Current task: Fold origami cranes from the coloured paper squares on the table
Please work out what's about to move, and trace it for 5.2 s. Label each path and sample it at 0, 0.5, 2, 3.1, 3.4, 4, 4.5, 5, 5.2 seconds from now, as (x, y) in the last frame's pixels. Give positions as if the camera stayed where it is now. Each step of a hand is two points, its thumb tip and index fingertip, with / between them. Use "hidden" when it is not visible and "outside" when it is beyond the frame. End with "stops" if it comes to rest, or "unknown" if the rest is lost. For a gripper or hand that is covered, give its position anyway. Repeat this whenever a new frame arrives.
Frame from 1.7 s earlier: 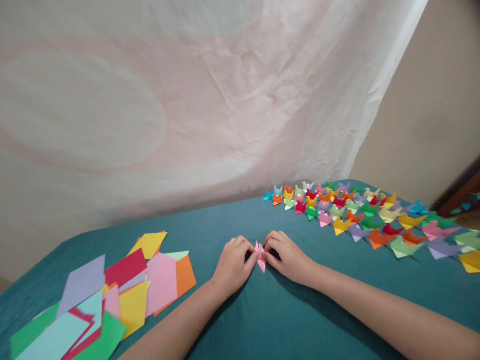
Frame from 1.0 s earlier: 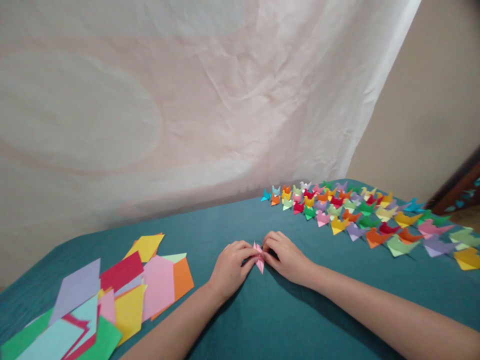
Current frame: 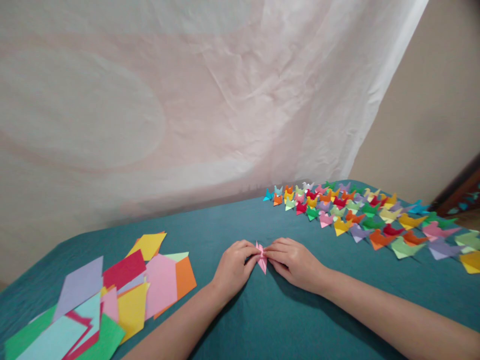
left hand: (260, 256)/(265, 257) (259, 261)/(262, 259) (263, 272)/(267, 260) (259, 267)/(261, 245) (260, 265)/(263, 264) (258, 257)/(258, 260) (258, 254)/(254, 259) (259, 263)/(266, 258) (258, 266)/(266, 259)
right hand: (271, 260)/(262, 259) (268, 256)/(263, 258) (275, 261)/(261, 260) (271, 260)/(262, 248) (270, 260)/(266, 264) (266, 255)/(267, 259) stops

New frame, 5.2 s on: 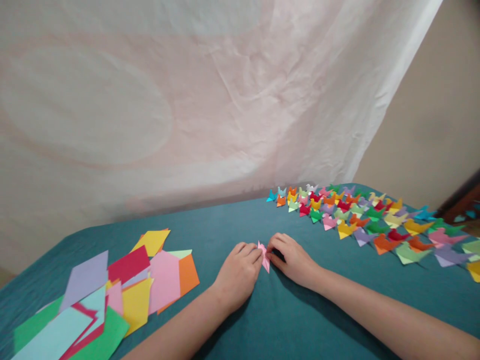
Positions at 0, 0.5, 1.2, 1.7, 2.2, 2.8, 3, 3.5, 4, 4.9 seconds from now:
right hand: (269, 253)/(269, 256) (274, 263)/(263, 261) (276, 265)/(267, 263) (278, 265)/(269, 263) (274, 263)/(263, 258) (272, 258)/(262, 255) (272, 257)/(261, 254) (271, 256)/(261, 253) (280, 265)/(262, 261) (277, 264)/(266, 263)

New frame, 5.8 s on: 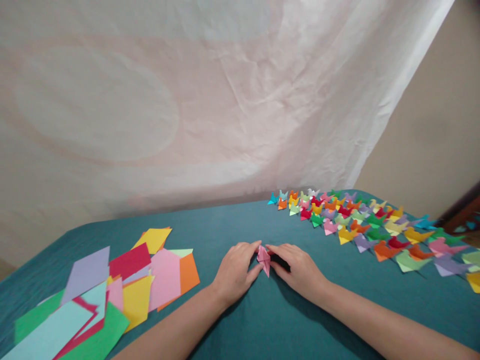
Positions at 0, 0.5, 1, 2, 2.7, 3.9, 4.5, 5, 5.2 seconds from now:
left hand: (262, 267)/(263, 245) (259, 264)/(261, 237) (263, 261)/(265, 261) (260, 263)/(264, 265) (265, 267)/(265, 269) (264, 273)/(270, 266) stops
right hand: (275, 263)/(266, 251) (274, 268)/(260, 252) (272, 270)/(266, 259) (274, 265)/(271, 270) (274, 265)/(271, 270) (271, 261)/(274, 265) (279, 262)/(271, 265) (280, 271)/(268, 269) (277, 272)/(270, 269)

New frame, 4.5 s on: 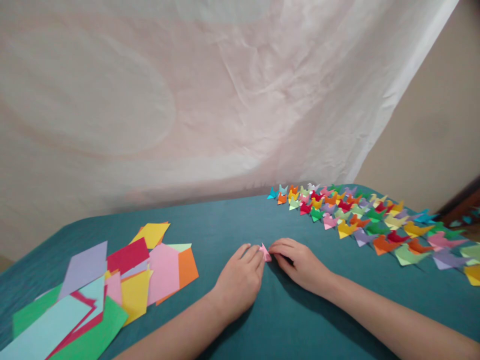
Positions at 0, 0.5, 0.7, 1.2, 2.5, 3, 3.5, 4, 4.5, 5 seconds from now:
left hand: (263, 270)/(269, 258) (262, 270)/(268, 257) (263, 271)/(268, 257) (261, 270)/(267, 254) (262, 269)/(263, 261) (261, 271)/(259, 270) (262, 268)/(261, 268) (262, 266)/(262, 266) (261, 266)/(258, 270) (249, 262)/(258, 263)
right hand: (277, 256)/(269, 259) (278, 265)/(267, 263) (276, 266)/(268, 263) (276, 268)/(271, 266) (276, 266)/(270, 265) (275, 263)/(271, 265) (275, 264)/(266, 262) (271, 257)/(265, 258) (268, 249)/(262, 249) (266, 253)/(266, 248)

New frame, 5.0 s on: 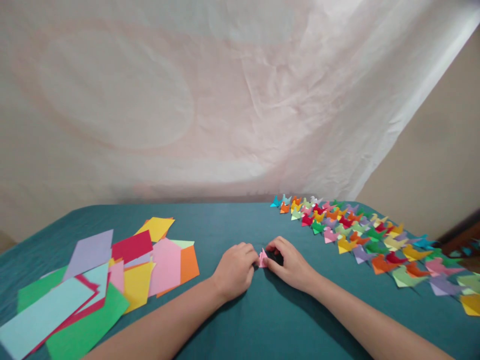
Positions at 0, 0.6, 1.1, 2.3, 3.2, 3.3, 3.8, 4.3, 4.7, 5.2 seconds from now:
left hand: (250, 265)/(258, 267) (260, 259)/(257, 260) (262, 266)/(263, 263) (259, 264)/(261, 266) (263, 264)/(263, 267) (262, 263)/(263, 268) (263, 260)/(262, 266) stops
right hand: (268, 258)/(268, 254) (270, 249)/(272, 261) (266, 260)/(268, 264) (261, 282)/(259, 261) (266, 261)/(264, 264) (266, 260)/(264, 264) (265, 256)/(264, 261) (266, 256)/(265, 261) (263, 259)/(263, 261) (266, 258)/(266, 264)

